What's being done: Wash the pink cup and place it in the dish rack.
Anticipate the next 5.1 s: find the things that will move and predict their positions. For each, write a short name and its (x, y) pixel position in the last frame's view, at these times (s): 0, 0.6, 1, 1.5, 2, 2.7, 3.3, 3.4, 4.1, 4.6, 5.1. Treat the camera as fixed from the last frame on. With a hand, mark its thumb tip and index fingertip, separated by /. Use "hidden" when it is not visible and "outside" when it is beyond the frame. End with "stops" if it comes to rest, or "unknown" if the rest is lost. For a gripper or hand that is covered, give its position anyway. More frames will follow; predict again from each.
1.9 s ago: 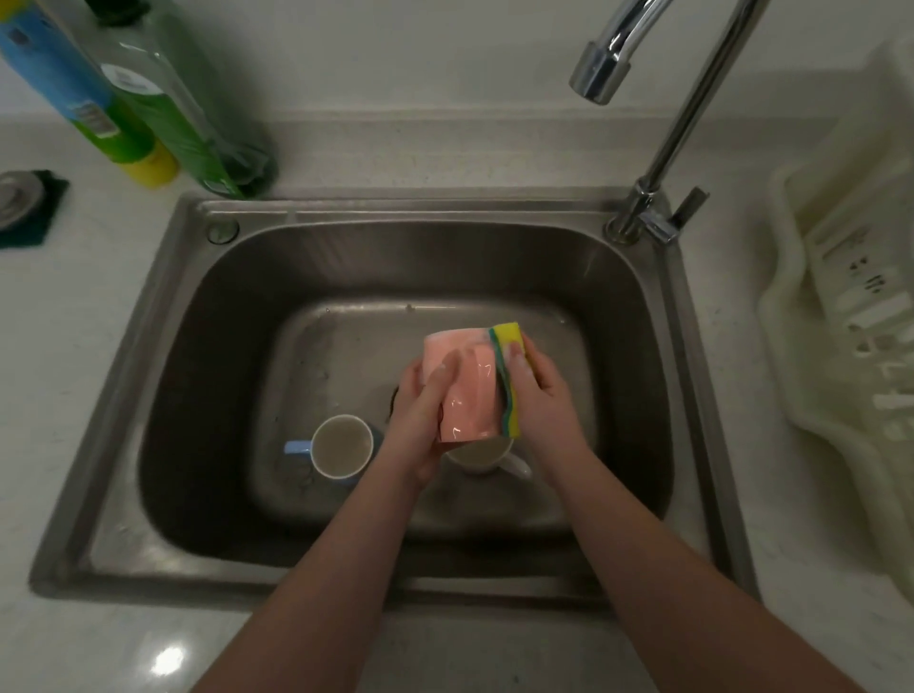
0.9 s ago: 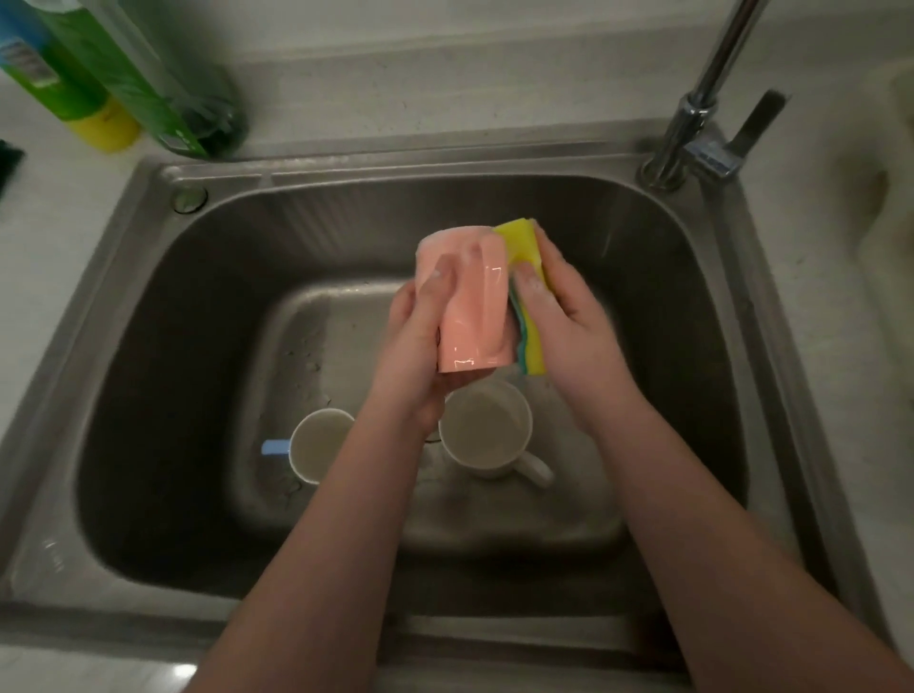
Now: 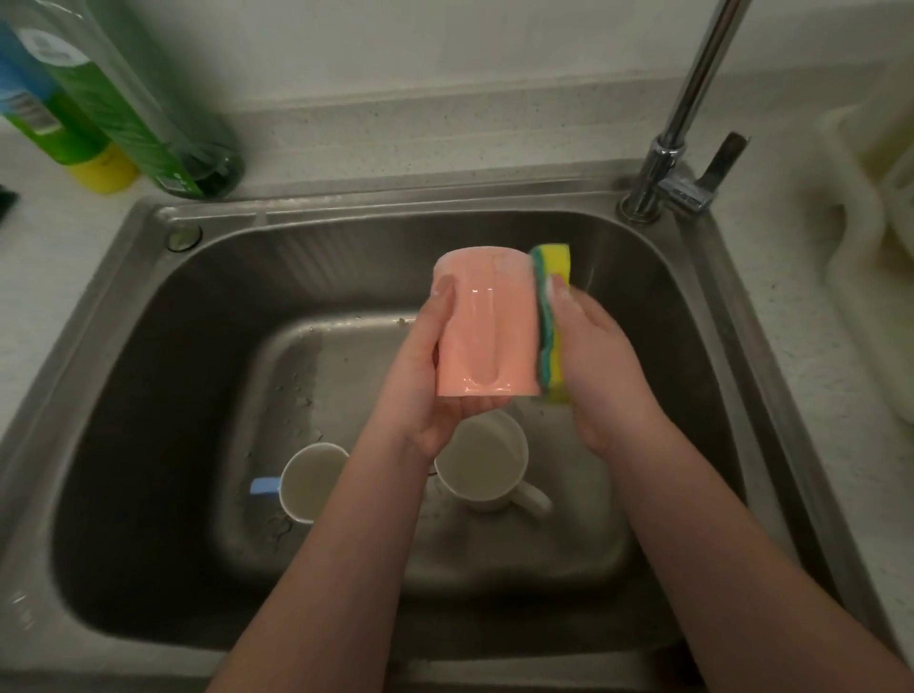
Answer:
pink cat mug: (487, 321) (481, 314) (493, 308) (498, 305) (494, 309) (489, 305) (485, 309) (479, 308) (476, 311) (490, 314) (483, 332)
yellow and green sponge: (551, 320) (542, 309) (553, 307) (565, 313) (556, 308) (550, 307) (559, 306) (547, 307) (547, 308) (564, 334) (553, 320)
left hand: (452, 286)/(497, 301) (415, 267)/(482, 283) (462, 267)/(494, 280) (465, 280)/(480, 280) (468, 276)/(485, 283) (455, 277)/(477, 282) (429, 280)/(469, 291) (422, 273)/(469, 288) (442, 308)/(471, 311) (451, 308)/(486, 316) (422, 283)/(466, 315)
right hand: (542, 279)/(517, 279) (529, 277)/(538, 235) (538, 275)/(548, 236) (551, 272)/(531, 265) (546, 272)/(543, 236) (539, 272)/(543, 233) (543, 267)/(543, 242) (530, 275)/(541, 226) (531, 276)/(536, 224) (551, 268)/(501, 282) (515, 294)/(530, 264)

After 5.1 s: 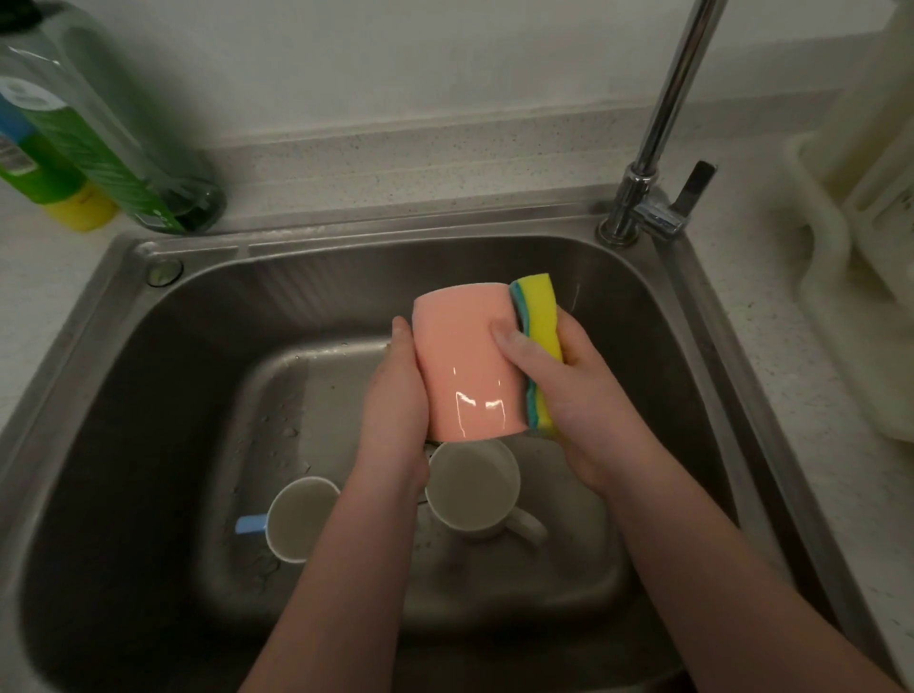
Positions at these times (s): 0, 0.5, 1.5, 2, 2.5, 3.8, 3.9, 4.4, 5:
pink cat mug: (468, 361) (458, 362) (474, 359) (464, 352) (457, 350) (470, 359) (472, 359) (472, 372) (432, 281)
yellow and green sponge: (537, 349) (508, 355) (535, 359) (521, 336) (514, 332) (567, 347) (568, 353) (567, 390) (563, 254)
left hand: (407, 313)/(452, 343) (469, 308)/(447, 323) (444, 303)/(480, 323) (475, 308)/(474, 323) (462, 310)/(473, 322) (444, 325)/(506, 319) (447, 324)/(507, 321) (443, 327)/(489, 341) (427, 209)/(448, 254)
right hand: (498, 325)/(512, 293) (501, 313)/(506, 259) (534, 300)/(502, 321) (509, 314)/(522, 277) (501, 314)/(494, 305) (565, 294)/(512, 311) (570, 289)/(505, 314) (551, 353)/(513, 356) (566, 241)/(557, 248)

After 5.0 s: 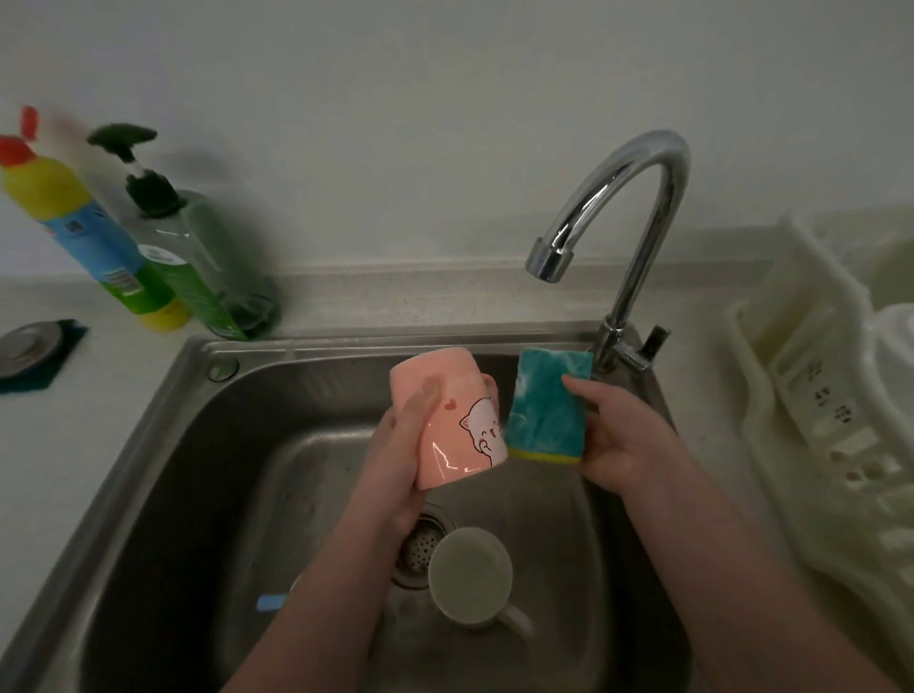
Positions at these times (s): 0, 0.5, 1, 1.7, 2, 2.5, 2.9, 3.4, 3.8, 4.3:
pink cat mug: (448, 417) (431, 387) (430, 363) (459, 365) (489, 374) (500, 380) (472, 387) (459, 413) (494, 414) (534, 387)
yellow and green sponge: (548, 404) (522, 323) (517, 303) (530, 299) stops
left hand: (450, 377)/(461, 387) (440, 360)/(437, 365) (447, 332)/(432, 341) (472, 339)/(462, 337) (512, 347)/(490, 336) (500, 348)/(504, 344) (443, 330)/(511, 353) (405, 351)/(489, 370) (451, 348)/(516, 377) (564, 409)/(529, 327)
right hand: (553, 383)/(547, 385) (531, 326)/(534, 320) (521, 313)/(529, 311) (559, 313)/(562, 312) (629, 349)/(662, 312) (625, 368)/(616, 348) (521, 317)/(522, 327) (493, 314)/(496, 363) (540, 325)/(541, 362) (594, 317)/(583, 359)

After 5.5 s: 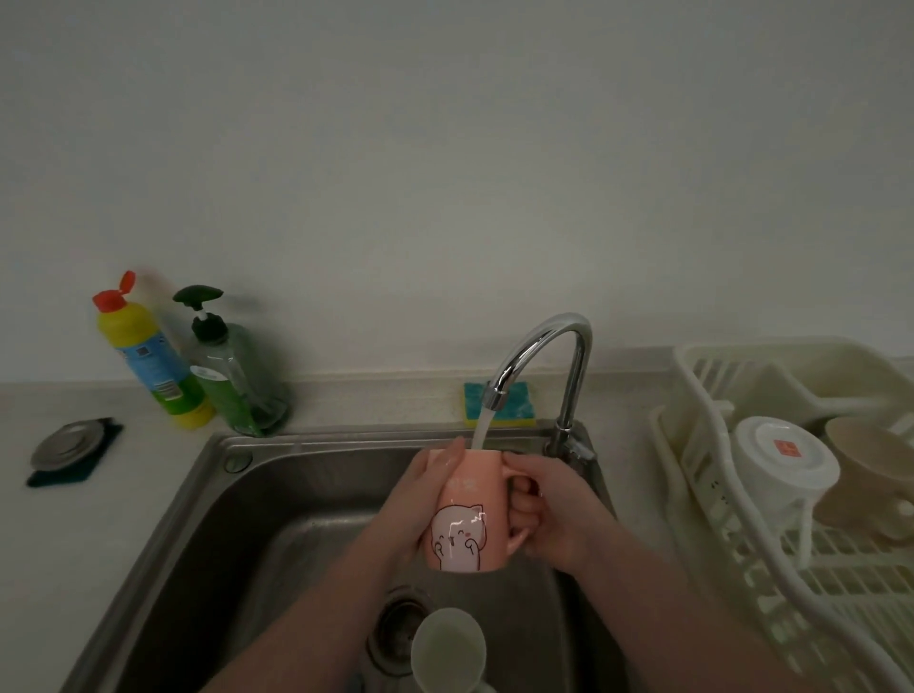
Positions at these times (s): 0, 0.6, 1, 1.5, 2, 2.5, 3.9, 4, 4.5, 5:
pink cat mug: (467, 510) (462, 518) (464, 522) (483, 511) (508, 502) (478, 491) (485, 461) (485, 455) (461, 484) (485, 495)
left hand: (465, 444)/(464, 457) (455, 457)/(461, 449) (460, 461)/(462, 455) (401, 454)/(430, 484) (409, 457)/(427, 470) (469, 427)/(478, 440) (466, 442)/(460, 423) (472, 442)/(460, 415) (434, 405)/(466, 428) (505, 516)/(488, 443)
right hand: (500, 462)/(525, 487) (494, 469)/(515, 492) (495, 472)/(519, 497) (477, 495)/(495, 511) (511, 452)/(521, 472) (521, 453)/(556, 487) (486, 516)/(503, 524) (495, 522)/(510, 530) (477, 498)/(480, 508) (509, 469)/(508, 501)

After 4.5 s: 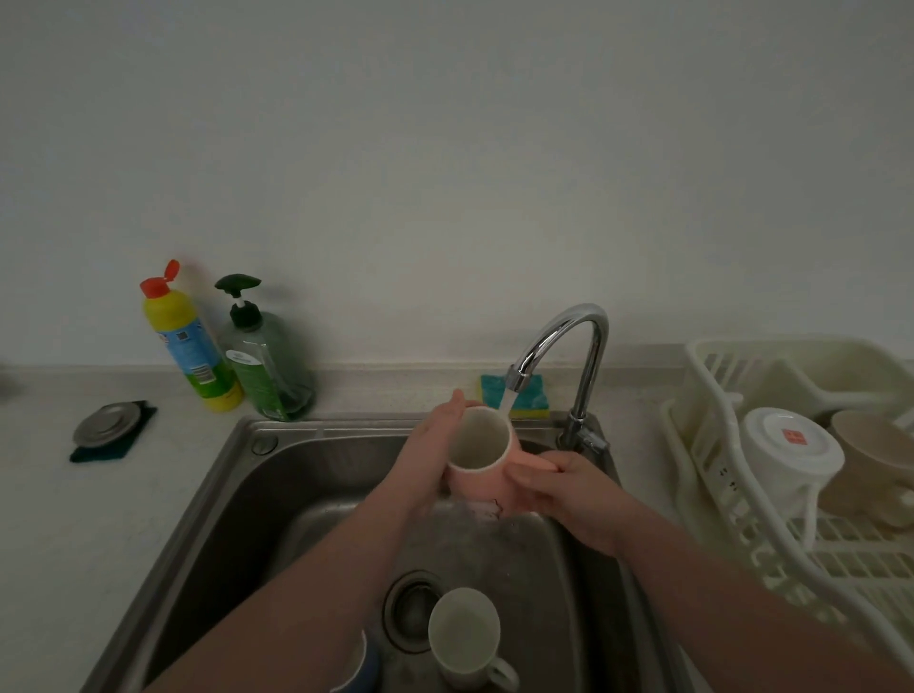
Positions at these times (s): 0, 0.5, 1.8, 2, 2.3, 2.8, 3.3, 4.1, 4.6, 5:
pink cat mug: (484, 462) (505, 474) (493, 459) (492, 459) (496, 454) (486, 452) (468, 458) (447, 449) (448, 457) (520, 445)
left hand: (460, 388)/(488, 411) (525, 492)/(509, 425) (518, 475)/(485, 413) (517, 475)/(486, 413) (527, 473)/(489, 407) (515, 499)/(484, 422) (475, 437)/(468, 451) (457, 499)/(434, 419) (456, 505)/(435, 423) (505, 489)/(497, 407)
right hand: (500, 473)/(501, 486) (529, 448)/(527, 480) (591, 432)/(580, 435) (593, 424)/(590, 424) (539, 430)/(530, 471) (538, 458)/(526, 457) (512, 470)/(494, 431) (485, 470)/(489, 462) (487, 472)/(492, 468) (574, 463)/(589, 465)

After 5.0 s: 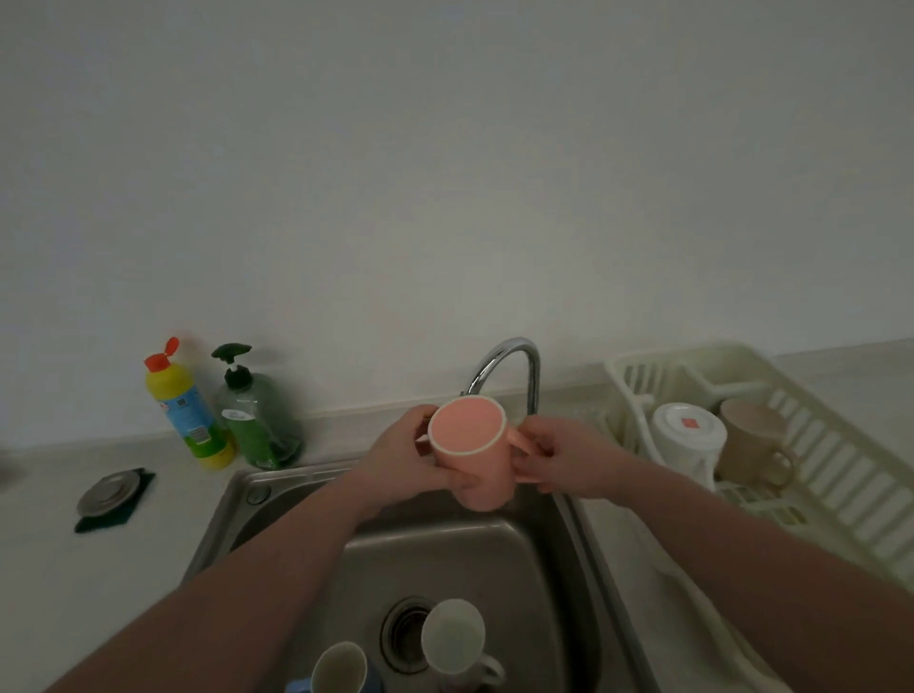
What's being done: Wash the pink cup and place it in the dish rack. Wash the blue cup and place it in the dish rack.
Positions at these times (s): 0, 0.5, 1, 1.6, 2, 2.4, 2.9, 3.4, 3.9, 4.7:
pink cat mug: (473, 451) (657, 396) (770, 473) (757, 518) (758, 526) (755, 527) (746, 520) (746, 520) (746, 520) hidden
left hand: (465, 488)/(452, 425) (657, 430)/(630, 362) (762, 500)/(767, 431) (731, 531)/(755, 478) (726, 537)/(746, 489) (772, 541)/(758, 490) (729, 492)/(714, 460) (538, 492)/(531, 484) (359, 485)/(357, 479) (358, 451)/(353, 445)
right hand: (513, 459)/(524, 459) (699, 420)/(726, 418) (824, 508)/(842, 507) (796, 561)/(809, 570) (792, 566)/(812, 573) (767, 565)/(788, 581) (767, 524)/(811, 542) (592, 494)/(616, 512) (454, 465)/(463, 464) (456, 422)/(481, 404)

